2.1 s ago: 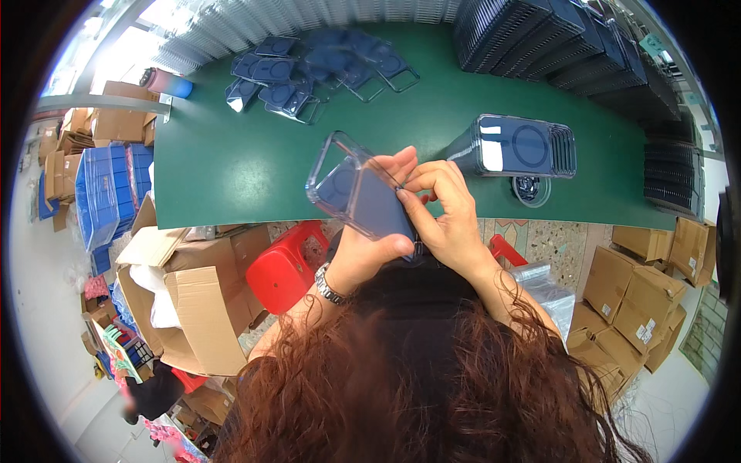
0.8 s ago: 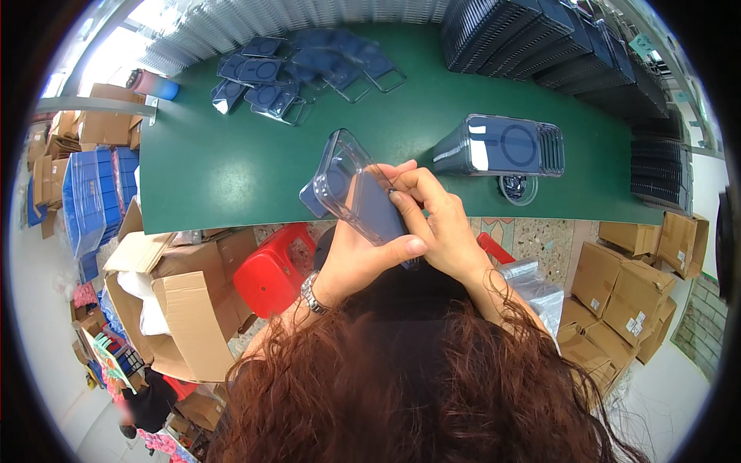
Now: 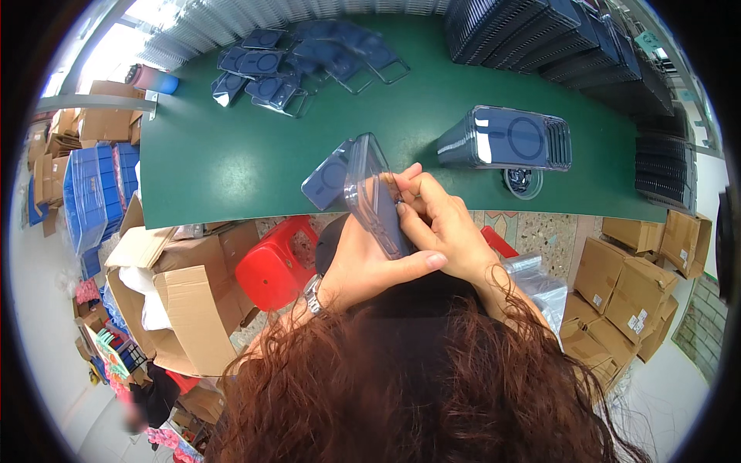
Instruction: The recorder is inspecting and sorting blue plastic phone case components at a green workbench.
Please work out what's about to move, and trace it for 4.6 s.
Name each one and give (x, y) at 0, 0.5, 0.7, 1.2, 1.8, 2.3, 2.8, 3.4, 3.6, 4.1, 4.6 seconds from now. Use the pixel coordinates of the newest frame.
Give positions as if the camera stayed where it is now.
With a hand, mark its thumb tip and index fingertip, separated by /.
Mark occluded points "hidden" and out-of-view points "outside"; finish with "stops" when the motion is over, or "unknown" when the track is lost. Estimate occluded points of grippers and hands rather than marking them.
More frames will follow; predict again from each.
blue phone case with clear rim: (375, 199) (374, 201) (373, 203) (378, 211) (378, 213) (376, 216) (376, 213) (380, 214) (378, 213) (366, 212) (346, 209)
left hand: (441, 263)/(407, 174) (437, 267)/(412, 181) (441, 271)/(411, 179) (443, 281)/(416, 182) (438, 283)/(412, 182) (441, 280)/(414, 192) (437, 278)/(413, 189) (439, 279)/(417, 194) (436, 280)/(416, 195) (413, 263)/(411, 182) (386, 244)/(384, 172)
right hand: (402, 211)/(395, 187) (405, 217)/(393, 188) (408, 218)/(397, 189) (406, 219)/(394, 195) (402, 214)/(390, 195) (407, 217)/(397, 191) (404, 217)/(394, 201) (410, 224)/(403, 202) (411, 222)/(403, 201) (416, 212)/(407, 209) (427, 188)/(421, 178)

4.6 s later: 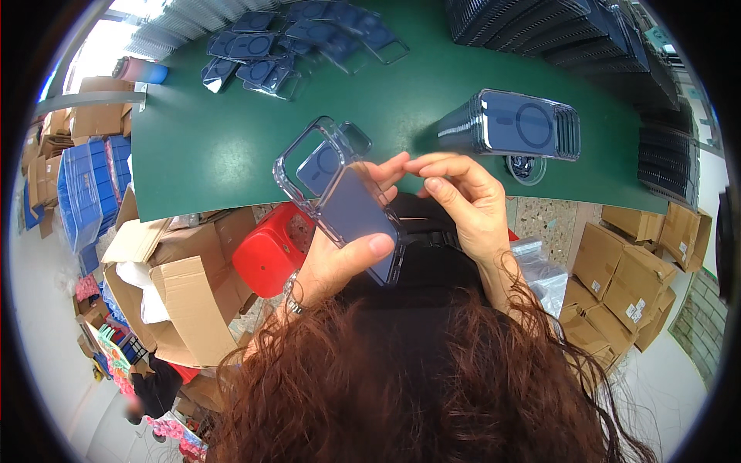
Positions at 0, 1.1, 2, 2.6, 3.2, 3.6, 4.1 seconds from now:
blue phone case with clear rim: (343, 201) (350, 192) (371, 204) (364, 197) (378, 186) (370, 149) (339, 154)
left hand: (386, 240)/(383, 159) (425, 238)/(384, 150) (435, 268)/(405, 179) (420, 226)/(391, 166) (437, 246)/(392, 157) (396, 194)/(357, 138) (339, 186)/(317, 142)
right hand: (429, 176)/(422, 166) (394, 192)/(397, 182) (399, 204)/(395, 190) (392, 197)/(385, 176) (402, 195)/(398, 185) (402, 200)/(394, 169) (519, 177)/(522, 172)

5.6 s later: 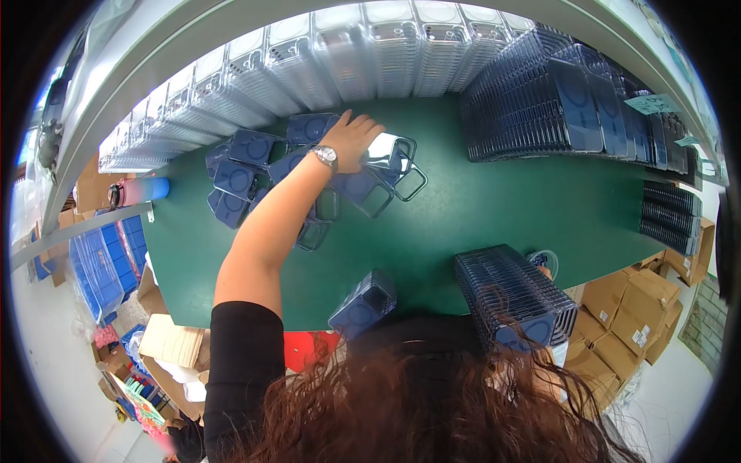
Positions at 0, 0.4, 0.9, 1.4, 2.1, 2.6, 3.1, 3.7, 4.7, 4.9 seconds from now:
small bunch of blue phone cases: (376, 156) (395, 173) (390, 175) (406, 177) (424, 168) (316, 151) (376, 364) (387, 413) (388, 397) (389, 386)
left hand: (357, 160)/(382, 128) (377, 186)/(407, 155) (362, 193)/(401, 179) (384, 178)/(423, 161) (409, 197)/(429, 145) (343, 153)/(293, 124) (350, 381)/(384, 317) (401, 444)/(400, 375) (432, 433)/(408, 383) (431, 425)/(407, 371)
right hand: (529, 253)/(539, 241) (531, 268)/(541, 257) (528, 278)/(538, 268) (529, 276)/(540, 268) (516, 256)/(520, 252) (524, 257)/(535, 247) (501, 328)/(502, 327) (431, 386)/(429, 391) (422, 386)/(424, 382) (420, 376)/(421, 371)

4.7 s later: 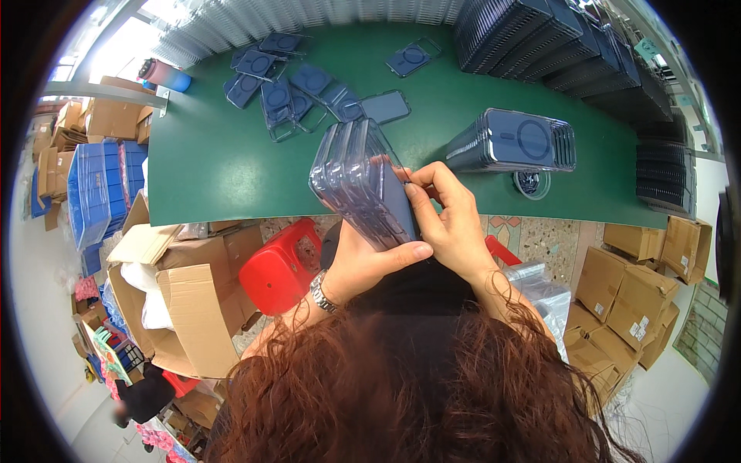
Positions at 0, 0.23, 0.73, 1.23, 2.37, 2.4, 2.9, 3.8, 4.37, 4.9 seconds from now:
small bunch of blue phone cases: (366, 188) (369, 178) (347, 162) (353, 167) (370, 174) (368, 175) (372, 171) (353, 170) (321, 152) (406, 173)
left hand: (427, 250)/(392, 164) (424, 237)/(392, 159) (342, 193)/(326, 144) (346, 196)/(331, 153) (417, 222)/(386, 153) (419, 223)/(386, 152) (425, 220)/(392, 150) (349, 202)/(331, 158) (360, 179)/(314, 138) (456, 239)/(433, 152)
right hand: (410, 188)/(413, 185) (408, 181)/(409, 179) (511, 187)/(512, 188) (524, 184)/(528, 173) (409, 188)/(412, 183) (408, 188)/(412, 182) (404, 177)/(403, 171) (522, 175)/(526, 169) (526, 172)/(528, 175) (446, 200)/(449, 200)

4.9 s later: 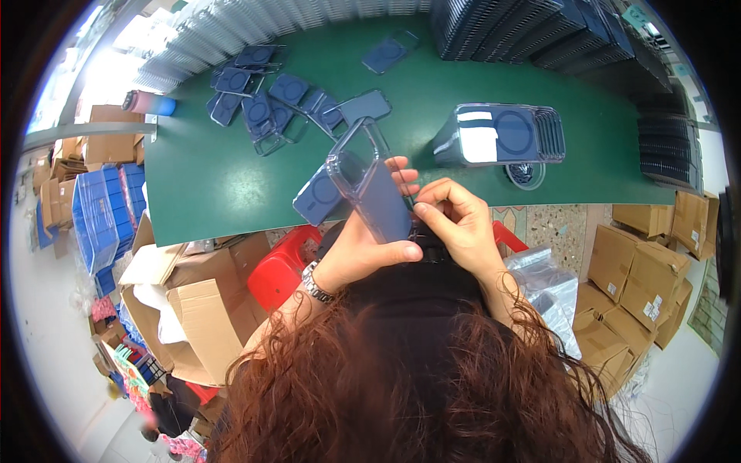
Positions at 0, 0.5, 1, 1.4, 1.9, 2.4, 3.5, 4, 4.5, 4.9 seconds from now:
small bunch of blue phone cases: (373, 185) (367, 194) (362, 171) (349, 156) (329, 177) (317, 184) stops
blue phone case with clear rim: (359, 110) (359, 110) (359, 110) (359, 110) (359, 110) (359, 110) (409, 96) (340, 103) hidden hidden
blue phone case with ring: (389, 51) (389, 51) (389, 51) (389, 51) (389, 51) (389, 51) (360, 83) (329, 91) hidden hidden
left hand: (423, 255)/(400, 158) (431, 265)/(383, 160) (420, 212)/(384, 154) (388, 200)/(346, 147) (335, 217)/(309, 170) (317, 118)/(322, 91) (357, 102)/(361, 64) (317, 106)/(327, 64) (300, 111)/(326, 82) (317, 123)/(345, 95)
right hand: (420, 206)/(423, 206) (396, 194)/(394, 189) (392, 179)/(385, 173) (373, 168)/(367, 164) (348, 162)/(354, 152) (406, 184)/(413, 183) (389, 129)/(393, 120) (363, 94)/(353, 93) (367, 119)/(365, 134) (384, 113)/(381, 128)

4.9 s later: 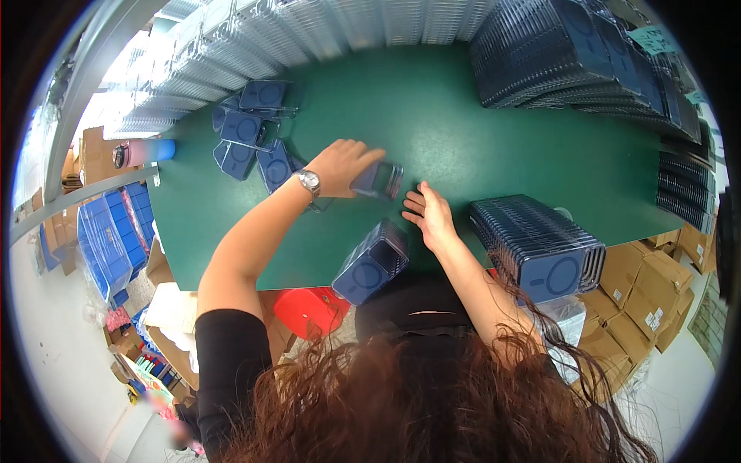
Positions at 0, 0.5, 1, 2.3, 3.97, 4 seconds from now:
thick bunch of blue phone cases: (375, 178) (398, 315) (389, 325) (439, 330) (397, 324) (396, 324)
left hand: (351, 186)/(383, 157) (404, 327)/(416, 277) (377, 355)/(400, 296) (447, 370)/(455, 291) (433, 367)/(416, 313) (430, 366)/(414, 312)
right hand: (426, 179)/(417, 184) (404, 282)/(377, 236) (477, 335)/(479, 321) (480, 308)/(483, 304) (428, 314)/(433, 314) (427, 316)/(429, 314)

